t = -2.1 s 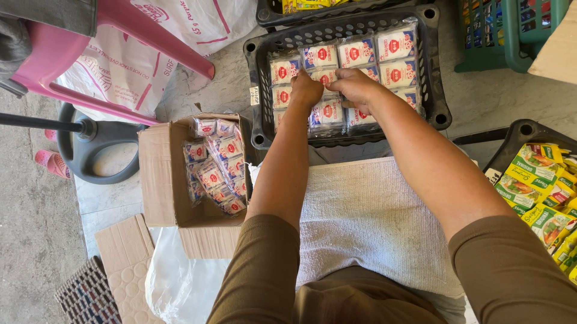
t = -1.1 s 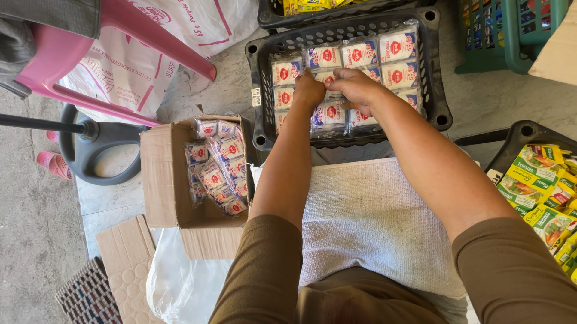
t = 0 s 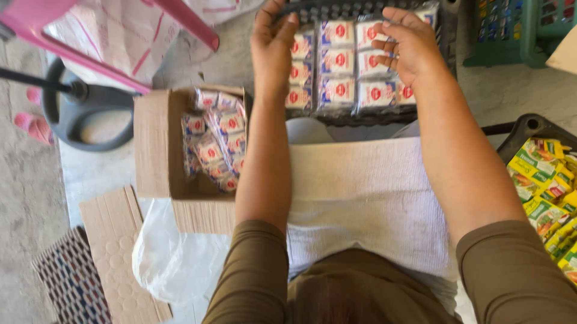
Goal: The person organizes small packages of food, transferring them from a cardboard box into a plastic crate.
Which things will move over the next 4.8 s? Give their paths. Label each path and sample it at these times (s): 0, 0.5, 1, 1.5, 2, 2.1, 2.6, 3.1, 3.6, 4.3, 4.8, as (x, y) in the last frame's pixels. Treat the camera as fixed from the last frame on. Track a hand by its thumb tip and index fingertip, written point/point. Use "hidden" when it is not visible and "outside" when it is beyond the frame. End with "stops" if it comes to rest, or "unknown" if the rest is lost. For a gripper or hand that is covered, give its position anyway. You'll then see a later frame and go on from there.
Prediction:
bundle of white seasoning sachets in clear wrap: (233, 141) (233, 141) (234, 145) (236, 142) (239, 140) (239, 138) (235, 128) (316, 33) (368, 28) (345, 43) (332, 56)
left hand: (295, 22)/outside (220, 168)/(214, 161) (244, 174)/(239, 171) (251, 174)/(230, 158) (253, 166)/(247, 169) (254, 167)/(248, 170) (222, 124)/(225, 121) (325, 83)/(320, 78) (357, 25)/(346, 19) (338, 39)/(330, 25) (309, 12)/(315, 16)
right hand: (385, 26)/(385, 13) (268, 66)/(262, 53) (222, 152)/(221, 142) (220, 154)/(220, 145) (225, 153)/(226, 144) (229, 150)/(227, 141) (230, 120)/(244, 108) (317, 29)/(311, 32) (376, 25)/(364, 20) (348, 39)/(348, 30) (331, 55)/(329, 45)

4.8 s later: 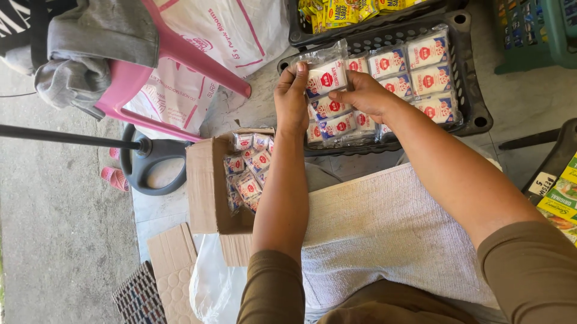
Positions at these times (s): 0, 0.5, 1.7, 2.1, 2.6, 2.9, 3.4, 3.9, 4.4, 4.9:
bundle of white seasoning sachets in clear wrap: (331, 97) (312, 94) (325, 84) (320, 87) (317, 99) (318, 99) (321, 103) stops
left hand: (300, 65)/(307, 67) (267, 64)/(276, 62) (316, 74)/(311, 61) (312, 77)/(307, 68) (310, 97)/(308, 90) (309, 101)/(306, 85) (314, 107)/(296, 85) (315, 108)/(295, 86) (318, 110)/(298, 86) (322, 107)/(324, 90)
right hand: (330, 96)/(328, 86) (320, 113)/(321, 101) (328, 89)/(325, 85) (326, 91)/(325, 82) (328, 109)/(330, 83) (323, 108)/(325, 87) (327, 115)/(332, 96) (323, 114)/(328, 97) (323, 118)/(332, 100) (323, 120)/(325, 104)

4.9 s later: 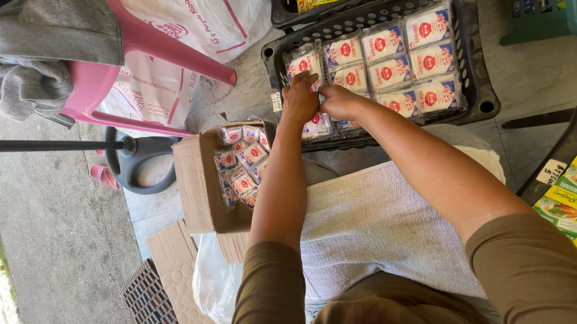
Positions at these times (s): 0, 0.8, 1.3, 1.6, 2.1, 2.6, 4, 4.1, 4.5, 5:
left hand: (313, 96)/(315, 76) (324, 92)/(319, 66) (364, 112)/(363, 73) (364, 109)/(362, 76) (361, 108)/(363, 81) (366, 115)/(367, 89) (243, 185)/(236, 177) (246, 187)/(235, 180) (258, 190)/(247, 190) (259, 192)/(245, 191)
right hand: (315, 111)/(317, 92) (332, 89)/(327, 66) (397, 84)/(394, 76) (393, 92)/(387, 78) (367, 92)/(360, 73) (366, 94)/(362, 75) (224, 187)/(215, 169) (213, 197)/(207, 184) (244, 183)/(242, 168) (237, 181)/(237, 169)

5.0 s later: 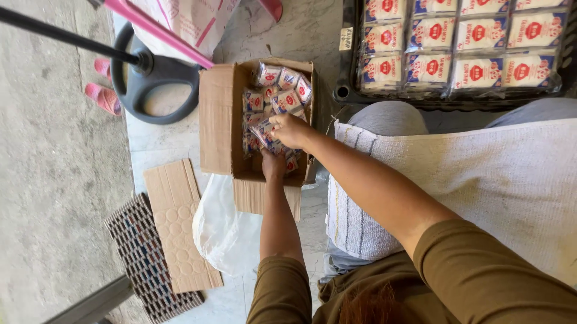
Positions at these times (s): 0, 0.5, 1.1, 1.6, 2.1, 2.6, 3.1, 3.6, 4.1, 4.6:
bundle of white seasoning sachets in clear wrap: (271, 137) (261, 113) outside outside outside outside outside outside stops
left hand: (283, 150)/(267, 148) (268, 129)/(260, 123) (438, 19)/(414, 13) outside outside outside (538, 10)/outside (536, 27)/outside (534, 34)/outside (538, 40)/outside
right hand: (272, 132)/(271, 119) (275, 134)/(276, 118) outside outside outside outside outside outside outside outside

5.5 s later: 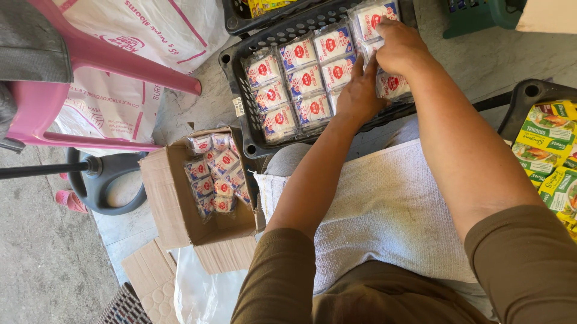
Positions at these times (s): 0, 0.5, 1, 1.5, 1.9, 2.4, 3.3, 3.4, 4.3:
bundle of white seasoning sachets in clear wrap: (270, 95) (270, 95) (270, 95) (270, 95) (270, 95) (274, 101) (269, 107) (269, 105) (282, 86)
left hand: (389, 107)/(373, 49) (401, 110)/(404, 104) (400, 110)/(400, 104) (381, 98)/(397, 89) (297, 75)/(286, 58) (270, 100)/(260, 98) (264, 104)/(251, 95) (271, 106)/(257, 101) (279, 81)/(265, 76)
right hand: (386, 50)/(382, 21) (381, 41)/(380, 24) (381, 42)/(379, 25) (386, 22)/(385, 13) (356, 39)/(353, 26) (275, 105)/(279, 92) (279, 106)/(273, 96) (278, 106)/(273, 97) (295, 88)/(282, 76)

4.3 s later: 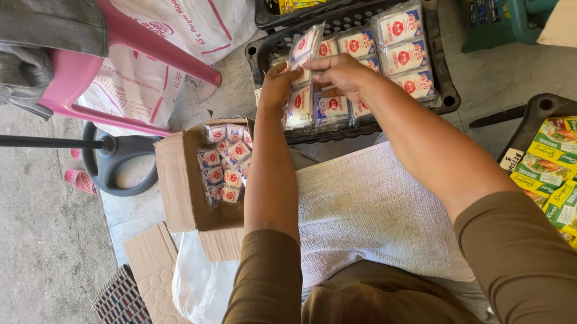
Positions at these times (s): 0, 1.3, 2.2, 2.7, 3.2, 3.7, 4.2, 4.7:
bundle of white seasoning sachets in clear wrap: (302, 76) (366, 58) stops
bundle of white seasoning sachets in clear wrap: (278, 90) (278, 90) (278, 90) (291, 90) (290, 90) (288, 91) (291, 82) (296, 71)
left hand: (300, 72)/(286, 67) (356, 74)/(336, 44) (341, 63)/(323, 36) (290, 77)/(274, 66) (288, 87)/(282, 92) (299, 90)/(274, 82) (296, 88)/(288, 79) (304, 77)/(287, 60)
right hand: (315, 78)/(303, 67) (370, 56)/(372, 50) (345, 45)/(345, 32) (292, 76)/(290, 78) (288, 80)/(296, 87) (293, 70)/(296, 83) (294, 81)/(292, 79) (301, 69)/(301, 53)

